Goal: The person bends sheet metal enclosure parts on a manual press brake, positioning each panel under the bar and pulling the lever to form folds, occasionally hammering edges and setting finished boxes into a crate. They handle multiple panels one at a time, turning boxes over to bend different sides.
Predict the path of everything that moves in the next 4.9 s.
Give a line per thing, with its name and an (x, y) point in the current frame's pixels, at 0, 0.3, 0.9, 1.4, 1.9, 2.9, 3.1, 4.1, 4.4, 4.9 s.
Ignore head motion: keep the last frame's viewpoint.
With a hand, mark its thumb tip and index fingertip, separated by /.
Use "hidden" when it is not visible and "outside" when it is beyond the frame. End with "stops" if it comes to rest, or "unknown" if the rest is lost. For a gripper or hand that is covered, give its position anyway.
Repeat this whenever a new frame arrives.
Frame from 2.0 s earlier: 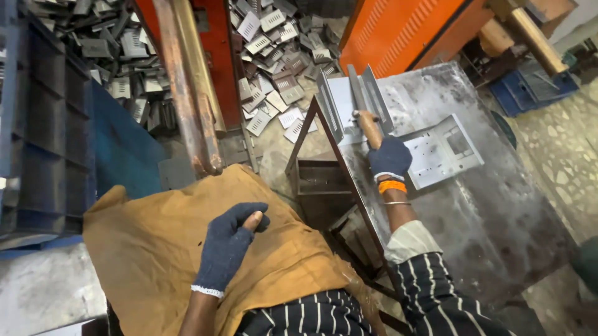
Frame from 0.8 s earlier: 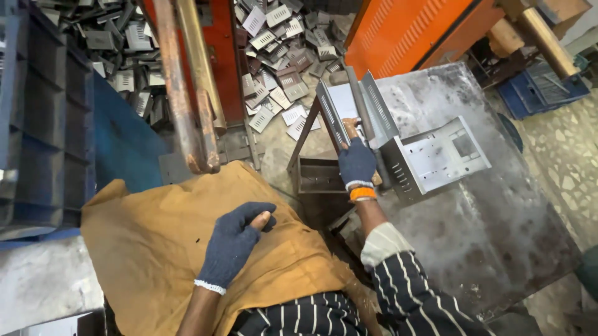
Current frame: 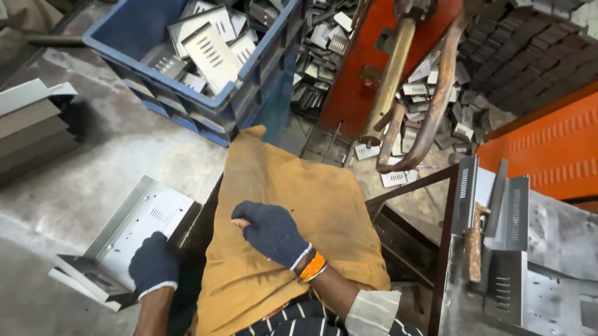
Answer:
folded sheet metal chassis: (136, 233) (119, 224) (292, 155) (298, 125) (523, 175) (430, 167) (439, 150) (458, 126) (463, 129) (452, 132)
small louvered metal panel: (211, 56) (211, 56) (204, 41) (193, 0) (297, 163) (350, 171) (359, 154) (383, 116) (383, 120) (367, 161)
left hand: (168, 245)/(161, 245) (166, 225)/(164, 207) (243, 65)/(236, 47) (204, 24)/outside (306, 168)/(331, 165) (350, 167)/(353, 158) (382, 190)/(356, 136) (398, 147)/(370, 100) (398, 152)/(369, 103) (345, 127)/(354, 120)
right hand: (235, 223)/(237, 219) (197, 221)/(170, 185) (311, 188)/(321, 167) (308, 184)/(332, 182) (512, 204)/(506, 182) (413, 210)/(421, 195) (422, 194)/(421, 177) (425, 158)/(424, 146) (431, 162)/(425, 152) (440, 178)/(456, 156)

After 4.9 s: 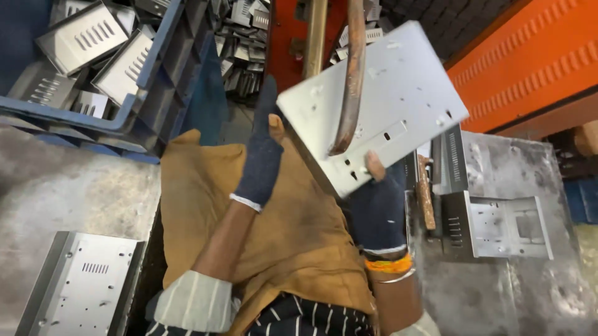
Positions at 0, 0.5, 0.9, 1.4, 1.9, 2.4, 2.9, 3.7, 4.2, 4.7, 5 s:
folded sheet metal chassis: (374, 107) (375, 114) (381, 105) (362, 86) (359, 87) (317, 88) (368, 100) (346, 173) (398, 141) (390, 139) (350, 189)
small louvered metal panel: (304, 154) (340, 185) (355, 184) (362, 166) (345, 165) (307, 165) (353, 173) (309, 142) (316, 141) (313, 144) (291, 180)
left hand: (277, 124)/(286, 112) (303, 147)/(316, 139) (306, 161)/(318, 144) (329, 167)/(321, 128) (300, 161)/(293, 123) (255, 167)/(250, 134) (314, 174)/(310, 138) (313, 136)/(299, 100) (324, 165)/(315, 100) (312, 153)/(312, 108) (223, 168)/(252, 152)
right hand: (373, 156)/(384, 129) (399, 146)/(392, 135) (389, 159)/(397, 133) (400, 102)/(390, 91) (388, 110)/(378, 98) (350, 115)/(343, 96) (402, 124)/(389, 110) (349, 134)/(349, 143) (353, 132)/(367, 153) (354, 141)/(363, 150) (346, 163)/(357, 189)

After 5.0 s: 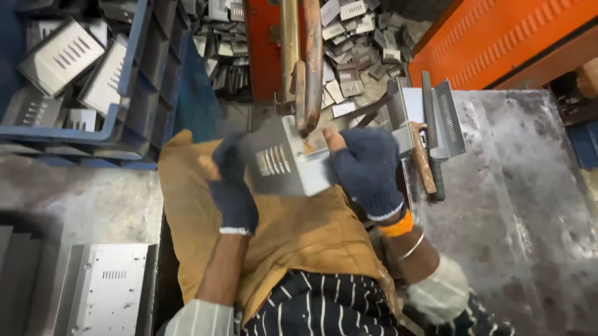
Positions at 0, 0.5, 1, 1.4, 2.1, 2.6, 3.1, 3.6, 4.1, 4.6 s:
folded sheet metal chassis: (332, 159) (240, 105) (244, 81) (250, 91) (427, 191) (533, 182) (503, 183) stops
small louvered metal panel: (273, 161) (324, 130) (324, 118) (326, 119) (460, 208) (473, 183) (461, 187) stops
folded sheet metal chassis: (108, 291) (108, 291) (108, 291) (108, 291) (108, 291) (108, 291) (108, 291) (97, 303) (56, 250) (180, 154)
left hand: (205, 160)/(233, 139) (299, 99)/(275, 119) (296, 102)/(280, 103) (301, 102)/(281, 100) (439, 214)/(421, 221) (447, 210)/(446, 206) (351, 182)/(364, 169) (152, 283)/(144, 286) (157, 259)/(143, 244) (109, 84)/(93, 69)
right hand: (325, 133)/(341, 159) (322, 148)/(332, 99) (310, 141)/(326, 95) (330, 116)/(328, 87) (459, 171)/(444, 182) (476, 181)/(493, 173) (415, 168)/(418, 159) (217, 235)/(213, 232) (149, 256)/(91, 234) (272, 194)/(267, 165)

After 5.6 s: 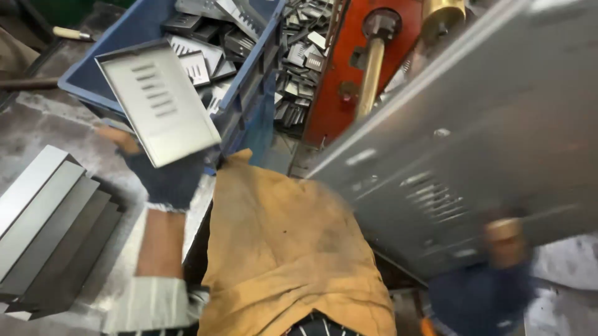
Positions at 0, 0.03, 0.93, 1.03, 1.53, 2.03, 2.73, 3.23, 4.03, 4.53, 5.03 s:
folded sheet metal chassis: (458, 168) (478, 164) (446, 205) (443, 205) (460, 185) (484, 156) (484, 155) (507, 161) (507, 131) (476, 129) (457, 130)
small louvered metal panel: (159, 101) (166, 114) (337, 210) (338, 206) (344, 185) (362, 148) (361, 165) (395, 217) (412, 202) (402, 204) (382, 200)
left hand: (129, 129)/(162, 92) (113, 142)/(169, 99) (325, 193)/(339, 202) (326, 187)/(342, 192) (371, 222)/(340, 166) (381, 173)/(350, 123) (364, 155)/(348, 122) (367, 175)/(379, 165) (368, 188)/(375, 167) (392, 202)/(383, 172) (334, 196)/(340, 152)
right hand: (405, 288)/(405, 270) (417, 290)/(415, 272) (400, 237)/(404, 213) (395, 239)/(398, 220) (408, 224)/(404, 207) (412, 184)/(405, 177) (423, 192)/(418, 177) (460, 187)/(456, 173) (463, 155)/(448, 139) (450, 148)/(442, 128) (430, 155)/(424, 133)

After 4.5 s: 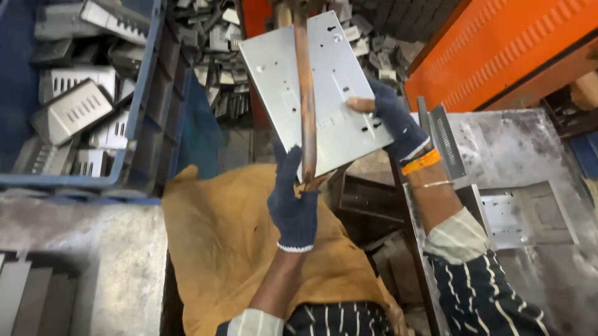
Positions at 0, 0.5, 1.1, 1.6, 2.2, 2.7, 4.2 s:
folded sheet metal chassis: (316, 95) (300, 102) (264, 108) (319, 174) (367, 145) (363, 129) (241, 137)
small louvered metal panel: (332, 172) (310, 176) (267, 185) (283, 158) (291, 163) (292, 152) (318, 151)
left hand: (320, 174)/(296, 150) (263, 189)/(250, 145) (225, 184)/(222, 173) (280, 154)/(255, 134) (301, 182)/(281, 124) (258, 149)/(281, 119) (288, 139)/(271, 143)
right hand: (352, 102)/(343, 83) (333, 118)/(326, 95) (300, 123)/(300, 101) (353, 141)/(363, 119) (323, 149)/(338, 161) (325, 142)/(337, 148) (314, 158)/(322, 117)

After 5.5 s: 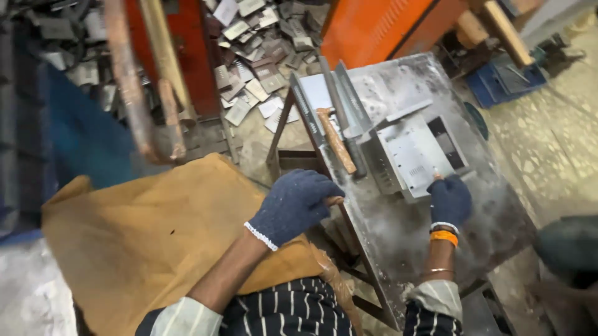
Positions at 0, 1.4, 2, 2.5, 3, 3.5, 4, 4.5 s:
folded sheet metal chassis: (420, 154) (393, 135) stops
small louvered metal panel: (391, 168) hidden hidden hidden hidden hidden hidden (341, 198)
folded sheet metal chassis: hidden outside (69, 209) (94, 209) (100, 219) (105, 221) (127, 114) (245, 124)
small louvered metal panel: outside outside outside outside outside outside outside (121, 224)
left hand: (335, 206)/(337, 196) outside outside outside outside outside outside (128, 215)/(160, 202)
right hand: (436, 175)/(437, 187) outside (123, 230)/(116, 204) (132, 229)/(139, 203) (138, 237)/(142, 206) (143, 246)/(153, 213) (153, 292)/(175, 253) (261, 143)/(256, 130)

